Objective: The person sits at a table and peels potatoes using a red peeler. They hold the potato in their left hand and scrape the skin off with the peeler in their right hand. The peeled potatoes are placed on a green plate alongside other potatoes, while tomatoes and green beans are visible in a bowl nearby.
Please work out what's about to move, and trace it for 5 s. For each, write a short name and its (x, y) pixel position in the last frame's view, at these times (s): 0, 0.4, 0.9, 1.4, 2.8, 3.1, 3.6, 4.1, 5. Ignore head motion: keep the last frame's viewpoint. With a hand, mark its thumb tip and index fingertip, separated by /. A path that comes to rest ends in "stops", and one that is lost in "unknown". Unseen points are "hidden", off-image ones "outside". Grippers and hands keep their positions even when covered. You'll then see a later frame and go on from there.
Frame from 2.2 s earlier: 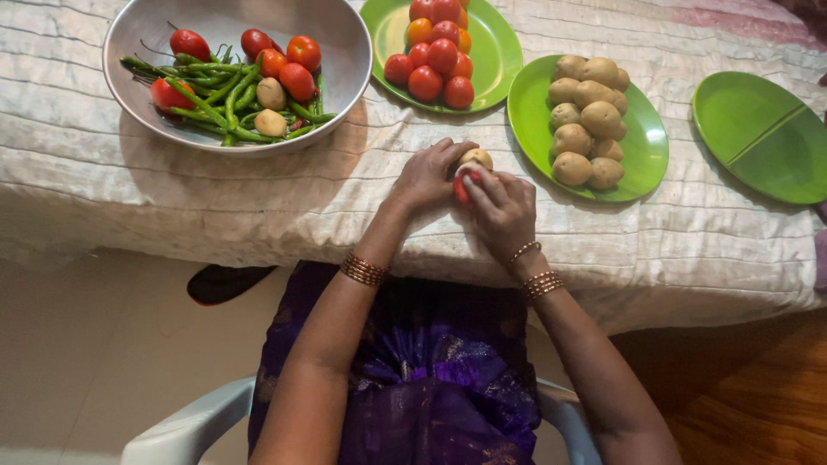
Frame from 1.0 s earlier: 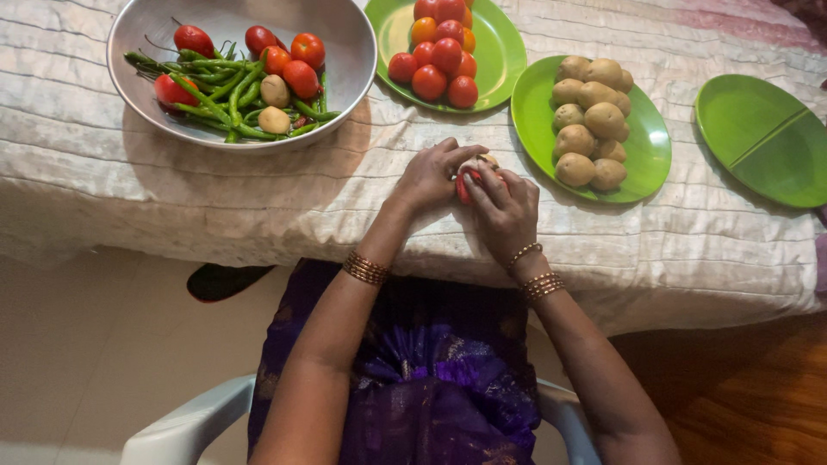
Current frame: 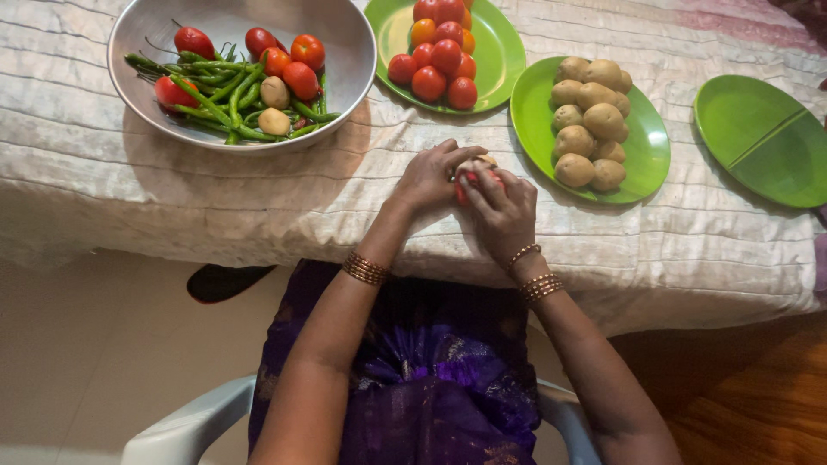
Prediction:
red peeler: (468, 187) (490, 174) (489, 172) (471, 182) (494, 171) (488, 174) (473, 187) (496, 176) (475, 186)
left hand: (474, 183)/(485, 149) (473, 187)/(485, 149) (476, 191)/(478, 150) (474, 182)/(484, 148) (485, 195)/(477, 150) (481, 188)/(477, 153) (474, 189)/(480, 153) (488, 196)/(485, 150) (475, 193)/(478, 153)
right hand: (467, 201)/(465, 178) (484, 189)/(489, 160) (488, 189)/(489, 157) (466, 206)/(473, 173) (497, 194)/(498, 159) (492, 197)/(489, 162) (470, 206)/(474, 182) (496, 198)/(498, 163) (476, 208)/(478, 180)

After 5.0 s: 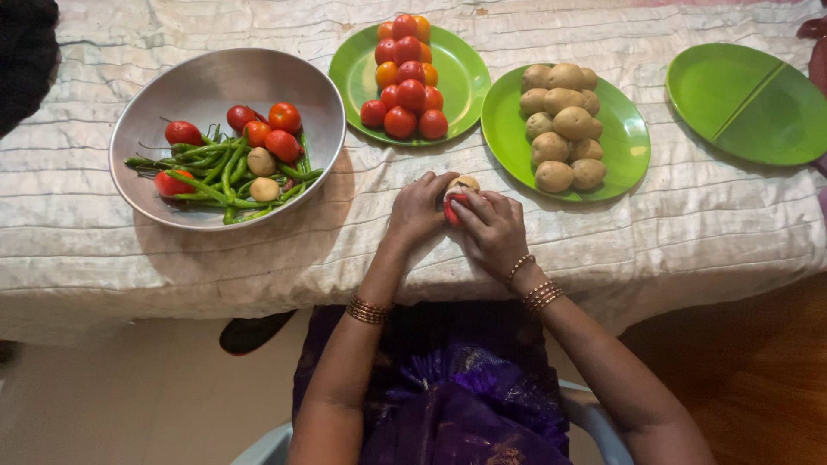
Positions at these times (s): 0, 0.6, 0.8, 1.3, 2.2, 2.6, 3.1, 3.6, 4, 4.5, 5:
red peeler: (455, 208) (479, 190) (474, 191) (457, 207) (475, 192) (453, 208) (474, 191) (456, 200) (454, 203) (473, 188) (450, 207)
right hand: (460, 228)/(456, 202) (478, 211)/(477, 183) (478, 211)/(476, 181) (460, 221)/(452, 198) (483, 212)/(476, 179) (457, 227)/(450, 199) (482, 213)/(476, 177) (458, 222)/(460, 187) (457, 223)/(457, 192) (481, 209)/(475, 175) (455, 223)/(447, 198)

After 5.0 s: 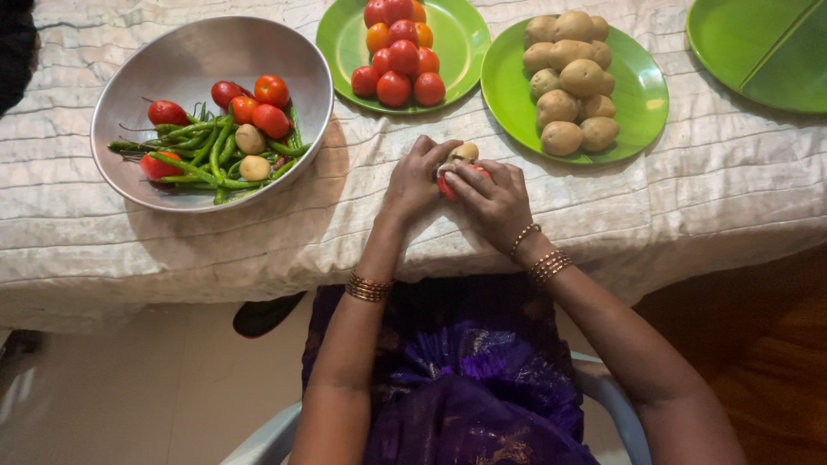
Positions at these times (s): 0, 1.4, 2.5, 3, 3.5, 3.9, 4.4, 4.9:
red peeler: (451, 182) (469, 162) (450, 183) (470, 162) (452, 178) (466, 164) (461, 167) (454, 179)
right hand: (457, 199)/(447, 173) (481, 184)/(471, 149) (449, 204)/(444, 175) (483, 183)/(473, 147) (452, 199)/(448, 170) (477, 184)/(468, 149) (476, 186)/(462, 156) (459, 202)/(454, 170)

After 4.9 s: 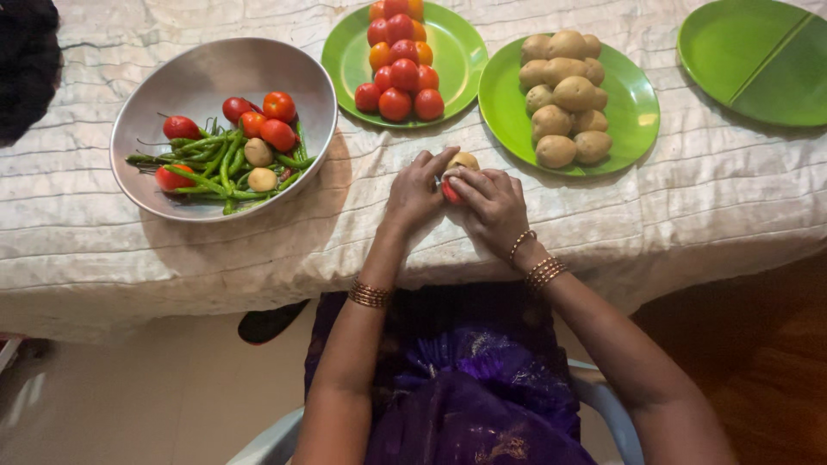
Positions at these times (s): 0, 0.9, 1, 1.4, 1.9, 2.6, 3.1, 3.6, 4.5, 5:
red peeler: (452, 189) (454, 187) (450, 193) (461, 180) (460, 180) (464, 177) (450, 188) (465, 176) (448, 191) (455, 181)
right hand: (457, 211)/(452, 181) (467, 202)/(455, 175) (453, 215)/(451, 184) (466, 201)/(461, 166) (474, 205)/(460, 167) (476, 202)/(465, 164) (462, 209)/(450, 179) (473, 198)/(466, 164) (451, 211)/(447, 181) (472, 202)/(455, 170)

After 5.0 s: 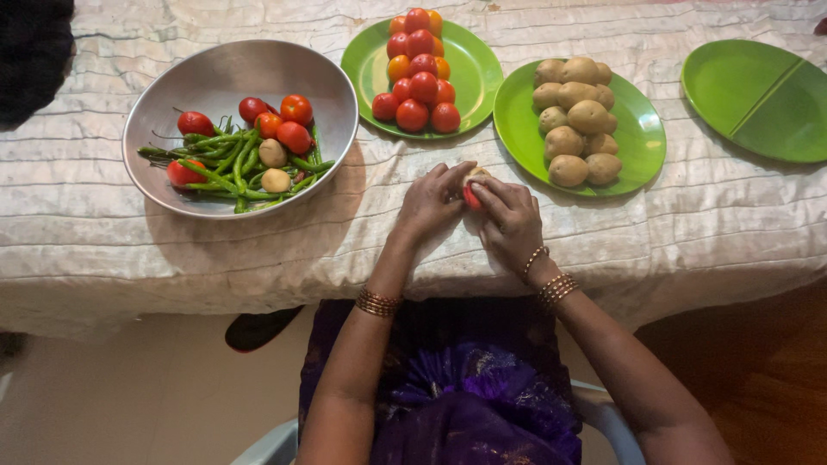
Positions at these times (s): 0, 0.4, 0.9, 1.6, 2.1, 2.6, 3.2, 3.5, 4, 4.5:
right hand: (487, 217)/(473, 185) (494, 212)/(487, 178) (471, 222)/(466, 194) (486, 215)/(480, 178) (471, 222)/(466, 191) (484, 216)/(471, 183) (478, 215)/(470, 185) (465, 223)/(464, 193) (490, 209)/(483, 177) (484, 211)/(476, 179)

